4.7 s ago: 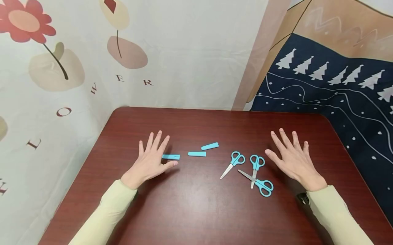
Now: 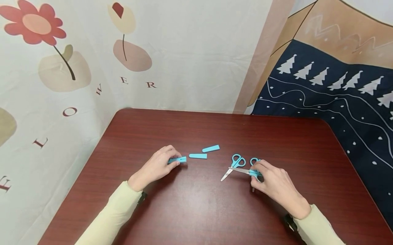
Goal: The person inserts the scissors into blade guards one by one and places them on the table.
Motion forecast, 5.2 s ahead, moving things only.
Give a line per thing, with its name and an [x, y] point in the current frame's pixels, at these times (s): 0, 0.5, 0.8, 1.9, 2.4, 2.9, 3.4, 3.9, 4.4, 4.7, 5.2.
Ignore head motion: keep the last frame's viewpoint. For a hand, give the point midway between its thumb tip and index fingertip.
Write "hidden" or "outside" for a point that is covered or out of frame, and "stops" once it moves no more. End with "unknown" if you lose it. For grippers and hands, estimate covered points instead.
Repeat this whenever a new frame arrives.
blue blade guard: [177, 160] [182, 159] [185, 159] [194, 160] [197, 161] [199, 161] [201, 162] [203, 162] [205, 163] stops
blue-handled scissors: [249, 172] [240, 167] [236, 165] [226, 165] [225, 166] [224, 165] stops
left hand: [175, 162] [179, 161] [181, 161] [190, 162] [193, 164] [196, 164] [197, 164] [199, 165] stops
right hand: [249, 175] [239, 169] [234, 167] [223, 168] [224, 168] [222, 168] [221, 167] [218, 168] stops

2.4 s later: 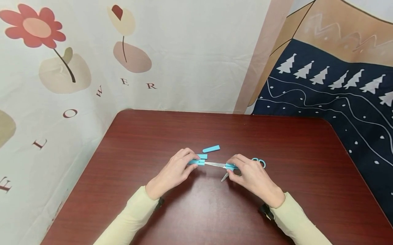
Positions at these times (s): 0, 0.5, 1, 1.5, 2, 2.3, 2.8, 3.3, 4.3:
blue blade guard: [196, 162] [199, 162] [201, 163] [202, 163] [205, 164] stops
left hand: [193, 164] [195, 165] [197, 165] [199, 166] [200, 166] stops
right hand: [224, 168] [222, 168] [221, 168] [218, 168] stops

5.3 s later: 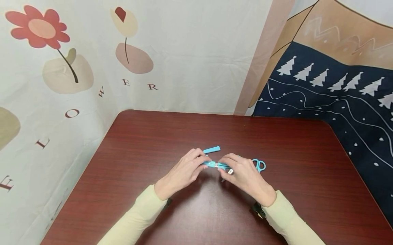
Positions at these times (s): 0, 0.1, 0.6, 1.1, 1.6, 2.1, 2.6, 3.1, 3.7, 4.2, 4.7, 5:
blue blade guard: [208, 164] [208, 164] [208, 164] [209, 164] [209, 164] [209, 164] [210, 164] [209, 164] [205, 167] [205, 168] [205, 168] [197, 164]
blue-handled scissors: [219, 165] [219, 165] [219, 166] [219, 165] [219, 165] [219, 165] [219, 165] [218, 165] [215, 168] [214, 169] [215, 169] [206, 164]
left hand: [204, 166] [204, 166] [204, 166] [205, 166] [205, 166] [206, 165] [207, 165] [206, 166] [204, 170] [203, 171] [203, 170] [194, 165]

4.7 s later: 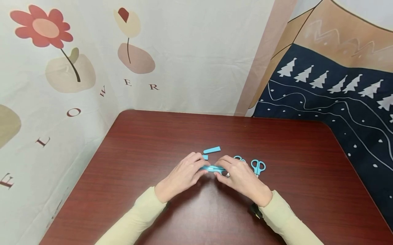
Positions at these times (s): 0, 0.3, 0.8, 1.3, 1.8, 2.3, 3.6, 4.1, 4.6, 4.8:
blue blade guard: [206, 168] [197, 163] [187, 148] [186, 143] stops
blue-handled scissors: [215, 169] [207, 164] [196, 149] [194, 144] stops
blue-handled scissors: [229, 174] [229, 174] [229, 174] [229, 174] [229, 174] [229, 174] [233, 168] [239, 168] [244, 167] [244, 167]
left hand: [203, 170] [195, 165] [184, 150] [182, 145] [182, 145] [184, 142] [191, 157] [197, 159] stops
right hand: [210, 170] [217, 163] [231, 163] [237, 163] [238, 163] [234, 165] [230, 170] [235, 170] [239, 171] [240, 172]

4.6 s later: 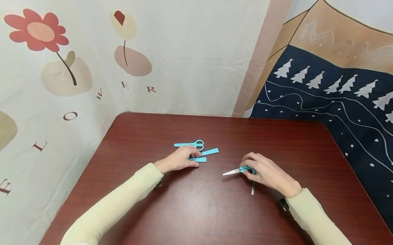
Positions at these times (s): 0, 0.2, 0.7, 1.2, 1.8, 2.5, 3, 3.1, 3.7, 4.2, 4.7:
blue-handled scissors: [240, 170] [241, 170] [241, 171] [236, 170] [232, 169] [229, 168] [227, 167] [226, 167] [225, 168] [223, 168] [221, 168]
left hand: [195, 162] [196, 162] [195, 165] [196, 164] [196, 164] [195, 166] [194, 167] [194, 167] [196, 168] stops
right hand: [238, 173] [238, 173] [238, 174] [234, 172] [230, 172] [226, 171] [223, 171] [223, 171] [221, 171] [219, 171] [218, 171]

